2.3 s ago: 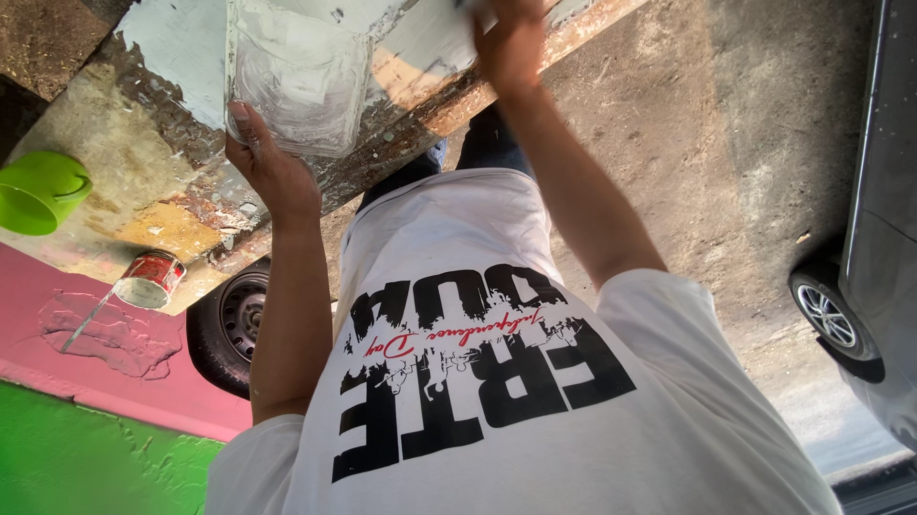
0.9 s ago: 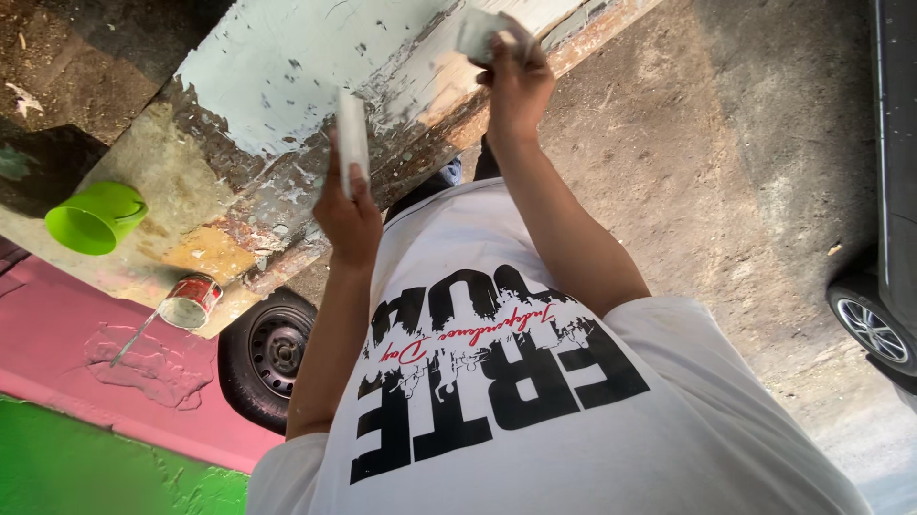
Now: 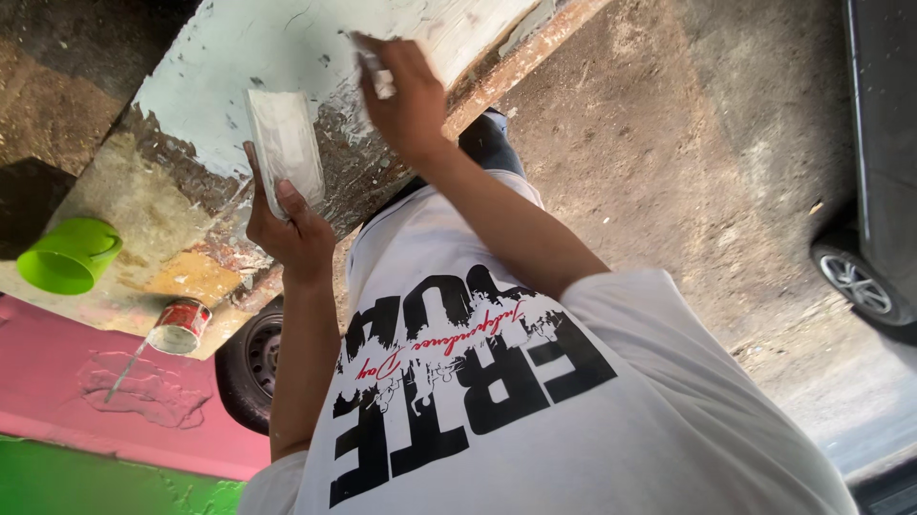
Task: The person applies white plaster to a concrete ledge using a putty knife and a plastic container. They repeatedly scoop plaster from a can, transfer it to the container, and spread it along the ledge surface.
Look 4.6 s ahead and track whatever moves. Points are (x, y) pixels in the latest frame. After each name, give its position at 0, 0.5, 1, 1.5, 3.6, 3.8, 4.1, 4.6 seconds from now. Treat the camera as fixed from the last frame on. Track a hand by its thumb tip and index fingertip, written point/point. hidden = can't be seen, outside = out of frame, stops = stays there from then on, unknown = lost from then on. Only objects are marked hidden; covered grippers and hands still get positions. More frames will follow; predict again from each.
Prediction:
clear plaster-smeared plastic tray: (287, 149) (282, 139) (287, 137) (286, 136) (272, 138) (275, 133) (267, 137) (266, 135)
small flat putty scraper: (372, 63) (490, 27) (474, 34) (445, 47) hidden (467, 17) (378, 112) outside
left hand: (279, 183)/(251, 146) (269, 174)/(245, 133) (269, 172)/(248, 132) (264, 167)/(288, 160) (247, 175)/(280, 183) (251, 171)/(284, 188) (243, 176)/(256, 144) (238, 170)/(270, 199)
right hand: (366, 65)/(365, 45) (501, 29)/(501, 33) (491, 33)/(488, 34) (448, 46)/(451, 46) unknown

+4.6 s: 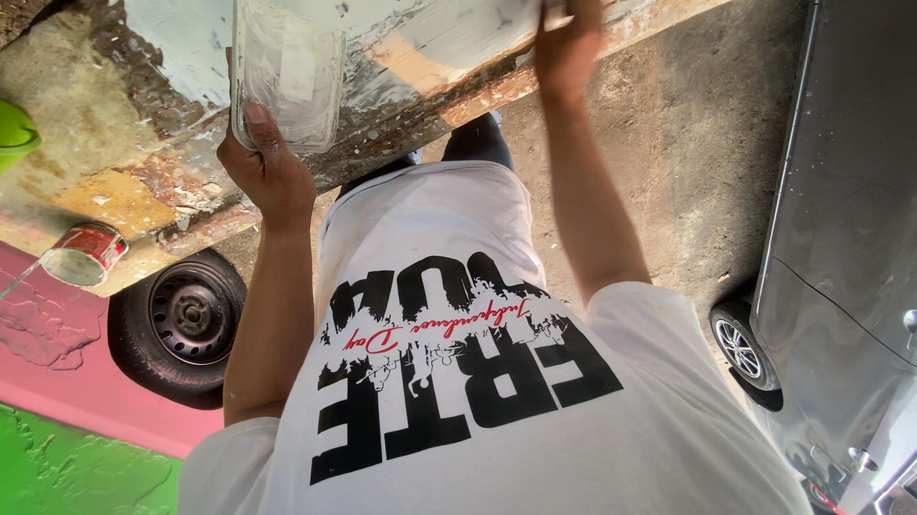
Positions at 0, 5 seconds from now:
clear plaster-smeared plastic tray: (288, 77) (305, 140)
left hand: (250, 106)/(273, 147) (263, 156)/(305, 172)

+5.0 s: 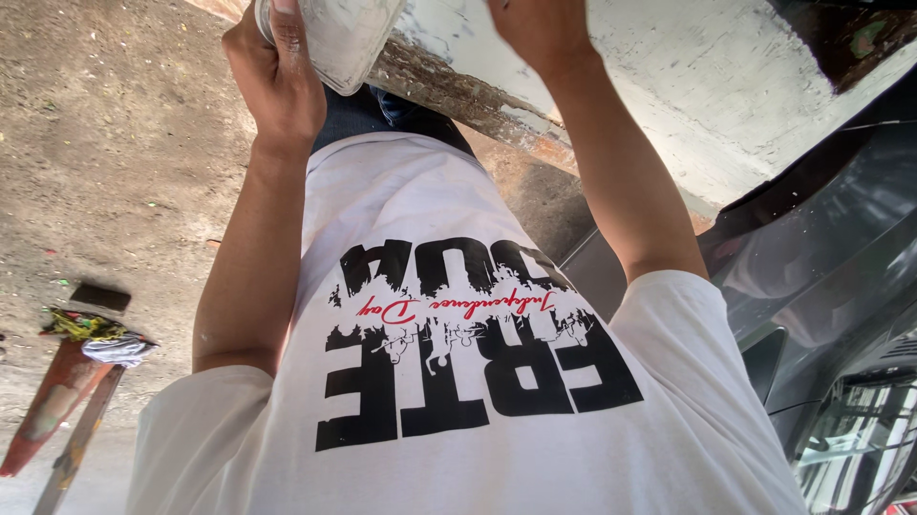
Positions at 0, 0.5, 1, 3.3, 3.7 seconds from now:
clear plaster-smeared plastic tray: (338, 26) (368, 18) (421, 11) (453, 33) (451, 10)
small flat putty scraper: hidden hidden (513, 107) hidden (465, 66)
left hand: outside/(295, 51) outside/(309, 41) outside/(337, 31) outside/(384, 28) outside/(385, 3)

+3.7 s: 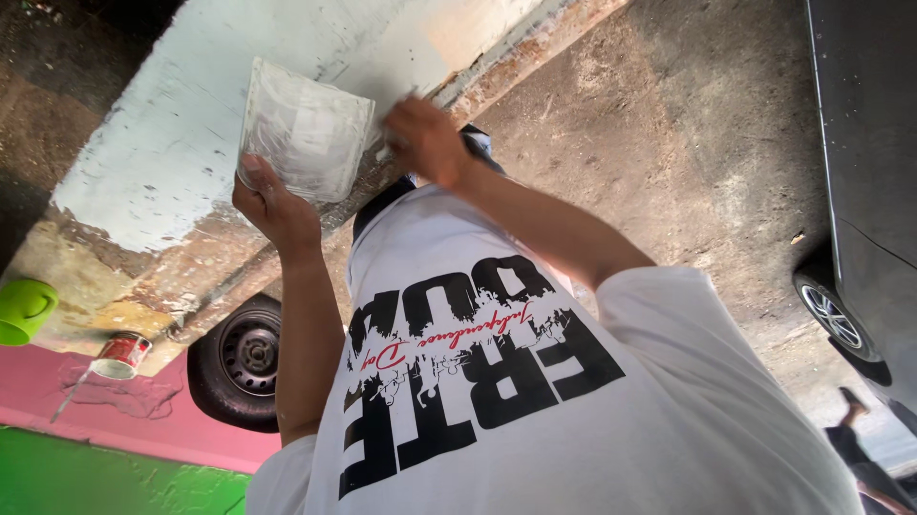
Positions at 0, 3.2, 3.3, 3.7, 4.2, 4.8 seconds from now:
clear plaster-smeared plastic tray: (307, 132) (364, 119) (392, 109) (511, 146) (562, 168) (512, 146)
small flat putty scraper: (393, 114) hidden (605, 28) (623, 166) (623, 196) (654, 134)
left hand: (246, 160)/(279, 175) (300, 118)/(315, 154) (327, 104)/(342, 142) (464, 94)/(491, 98) (529, 110)/(560, 106) (468, 97)/(493, 87)

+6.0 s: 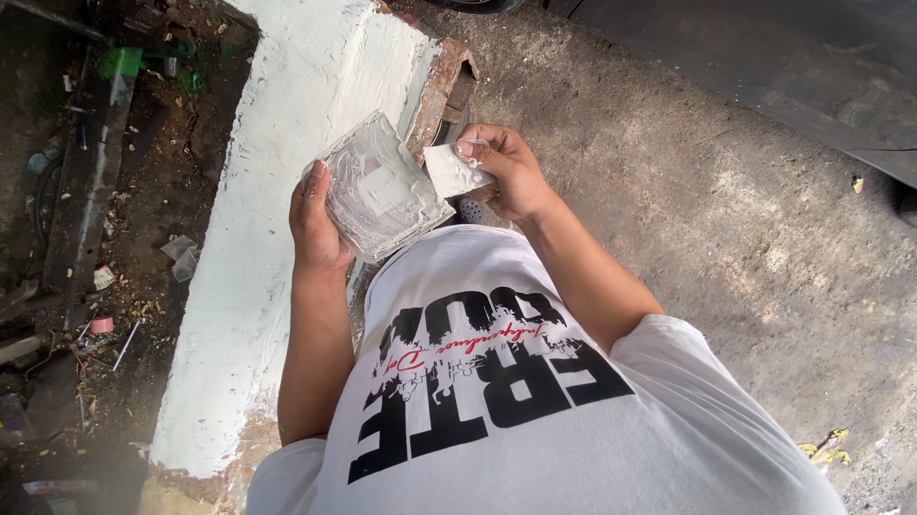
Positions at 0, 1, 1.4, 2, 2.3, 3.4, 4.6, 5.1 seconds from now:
clear plaster-smeared plastic tray: (381, 187) (374, 193) (392, 188) (385, 193) (381, 192) (350, 187) (396, 198) (291, 218)
small flat putty scraper: (456, 169) (446, 182) (452, 187) (450, 180) (452, 174) (446, 148) (431, 149) (454, 160)
left hand: (317, 167)/(345, 152) (310, 174)/(339, 159) (328, 165)/(357, 153) (320, 182)/(349, 164) (316, 189)/(348, 174) (283, 208)/(307, 186) (384, 222)/(383, 196) (259, 241)/(282, 243)
right hand: (464, 144)/(466, 158) (452, 159)/(458, 171) (452, 168)/(459, 176) (451, 164)/(460, 171) (450, 159)/(463, 169) (460, 134)/(452, 141) (445, 130)/(439, 136) (460, 146)/(461, 147)

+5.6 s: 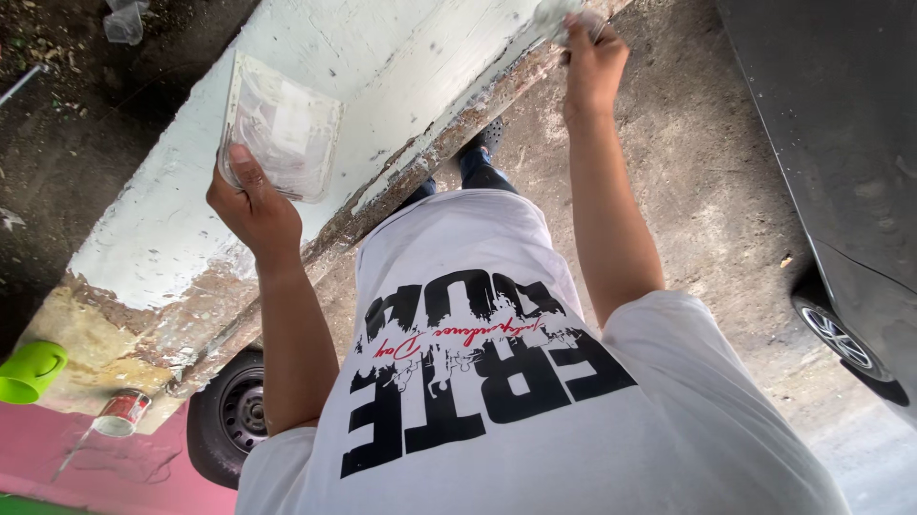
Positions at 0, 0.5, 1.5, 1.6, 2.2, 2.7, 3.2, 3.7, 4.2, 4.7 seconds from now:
clear plaster-smeared plastic tray: (282, 126) (280, 123) (290, 122) (272, 122) (292, 195) (370, 174) (271, 233) (290, 192) (324, 154) (332, 152)
small flat putty scraper: (563, 20) (496, 83) (572, 59) (580, 63) (578, 3) (482, 87) (459, 130) (445, 148) (451, 109) (454, 130)
left hand: (232, 148)/(267, 173) (233, 141)/(265, 168) (238, 146)/(268, 170) (225, 150)/(255, 155) (255, 239)/(267, 214) (328, 207)/(340, 180) (263, 291)/(260, 268) (268, 238)/(267, 222) (286, 187)/(315, 177) (289, 183)/(317, 177)
right hand: (568, 21)/(563, 30) (507, 75)/(502, 89) (591, 62)/(583, 61) (596, 63)/(589, 61) outside (489, 83)/(488, 85) (466, 125)/(464, 124) (445, 143)/(444, 140) (452, 112)/(443, 100) (453, 130)/(443, 116)

